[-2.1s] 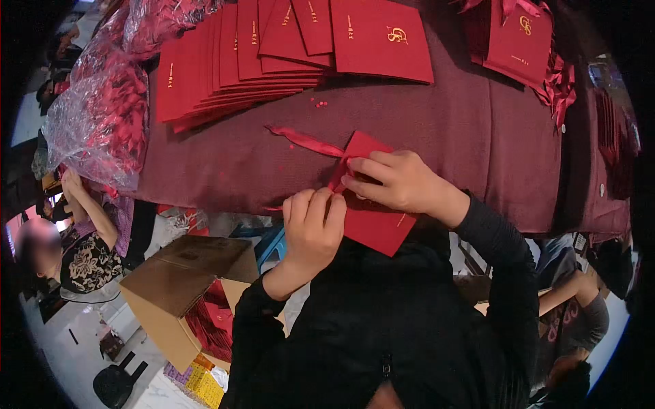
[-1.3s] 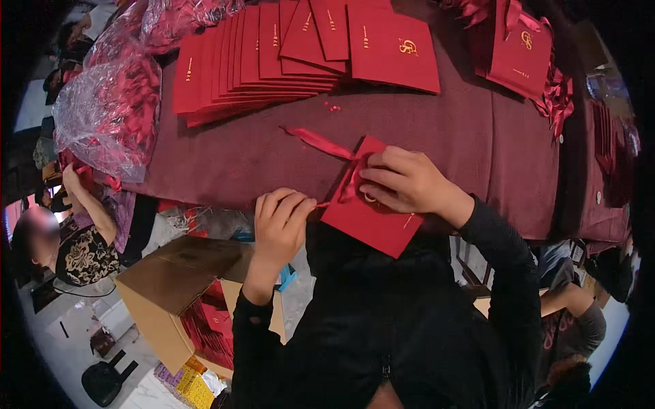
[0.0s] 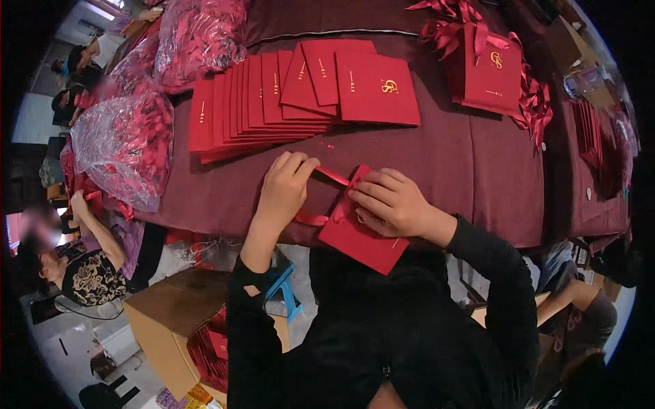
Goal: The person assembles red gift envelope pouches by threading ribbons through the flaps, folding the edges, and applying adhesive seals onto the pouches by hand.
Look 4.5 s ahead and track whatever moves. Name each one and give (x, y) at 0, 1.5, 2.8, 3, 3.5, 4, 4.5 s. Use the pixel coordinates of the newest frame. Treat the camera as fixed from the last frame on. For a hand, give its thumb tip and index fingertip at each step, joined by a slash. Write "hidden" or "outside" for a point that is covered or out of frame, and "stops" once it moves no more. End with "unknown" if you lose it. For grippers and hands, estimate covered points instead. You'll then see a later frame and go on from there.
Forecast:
red gift pouch with gold logo: (366, 222) (384, 215) (390, 194) stops
red satin ribbon: (332, 175) (342, 146) stops
bunch of red ribbons: hidden hidden (141, 169) (151, 168) (134, 108) hidden (578, 44)
clear plastic bag of ribbons: (123, 148) (123, 148) (123, 161) (110, 158) (116, 140) (152, 133) (152, 133)
left hand: (307, 174)/(318, 162) (361, 210)/(361, 174) (201, 161)/(194, 164) (163, 173)/(152, 176) (99, 113)/(73, 115) unknown
right hand: (362, 209)/(357, 188) (540, 138)/(541, 132) (155, 159)/(128, 138) (151, 147)/(150, 146) (90, 143)/(85, 137) unknown

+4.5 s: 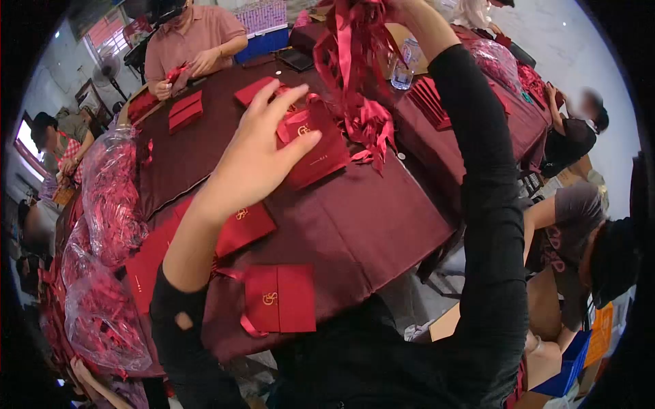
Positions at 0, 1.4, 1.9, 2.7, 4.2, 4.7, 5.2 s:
bunch of red ribbons: (353, 51) (372, 124) stops
red satin ribbon: hidden hidden hidden (408, 177) (389, 174) (395, 148) (383, 200)
left hand: (314, 142)/(302, 91) (272, 333)/(269, 316) (269, 336)/(265, 319) (281, 332)/(278, 318) (275, 308)/(242, 295) (262, 306)/(238, 287) (241, 314)/(228, 301)
right hand: outside (396, 152)/(396, 148) (406, 156)/(401, 145) (425, 179)/(423, 173) (396, 176)/(391, 170) (398, 139)/(396, 134) (346, 61)/(329, 48)

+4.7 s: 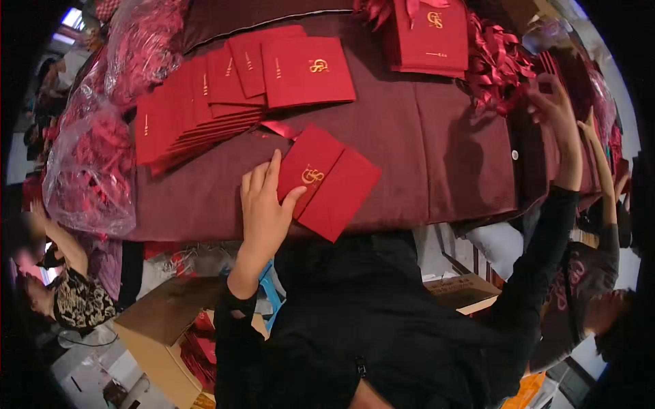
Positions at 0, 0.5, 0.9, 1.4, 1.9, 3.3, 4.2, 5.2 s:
red gift pouch with gold logo: (326, 182) (320, 183) (320, 189) (325, 191) (327, 196) (327, 204) (327, 207) (324, 202)
red satin ribbon: (520, 97) (534, 143) (534, 299) (346, 205) (354, 204) (331, 173) (325, 174) (315, 174)
left hand: (299, 188)/(278, 154) (269, 189)/(258, 168) (266, 195)/(268, 172) (311, 171)/(293, 153) (301, 173)/(299, 159) (301, 174)/(297, 159) (300, 181)/(298, 163) (287, 167)/(290, 160)

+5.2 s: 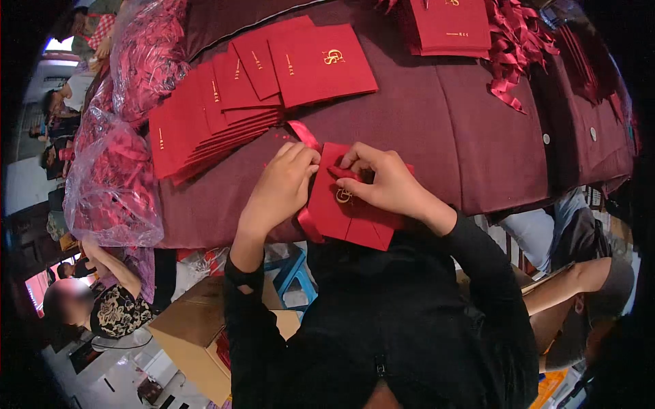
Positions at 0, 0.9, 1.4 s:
red satin ribbon: (342, 173) (329, 167) (333, 170)
left hand: (312, 168)/(315, 160) (262, 130)/(261, 128) (327, 246)/(322, 234)

